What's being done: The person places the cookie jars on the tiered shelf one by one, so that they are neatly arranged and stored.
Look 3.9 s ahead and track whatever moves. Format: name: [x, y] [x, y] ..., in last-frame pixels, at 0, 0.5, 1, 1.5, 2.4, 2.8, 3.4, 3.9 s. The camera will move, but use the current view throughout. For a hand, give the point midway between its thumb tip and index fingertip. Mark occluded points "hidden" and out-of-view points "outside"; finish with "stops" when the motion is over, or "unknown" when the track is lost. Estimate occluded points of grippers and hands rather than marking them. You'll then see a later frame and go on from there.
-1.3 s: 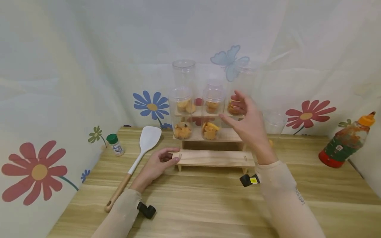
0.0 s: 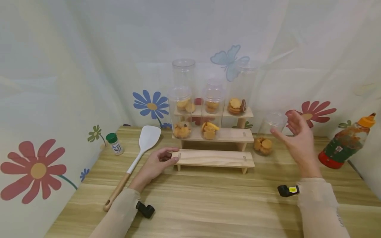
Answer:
clear plastic cookie jar: [270, 133] [270, 133] [270, 134] [270, 134] [265, 119] [250, 121] [242, 118] [241, 114]
right hand: [276, 119] [265, 131] [263, 133] [265, 132] [257, 121] [246, 121] [239, 121] [237, 123]

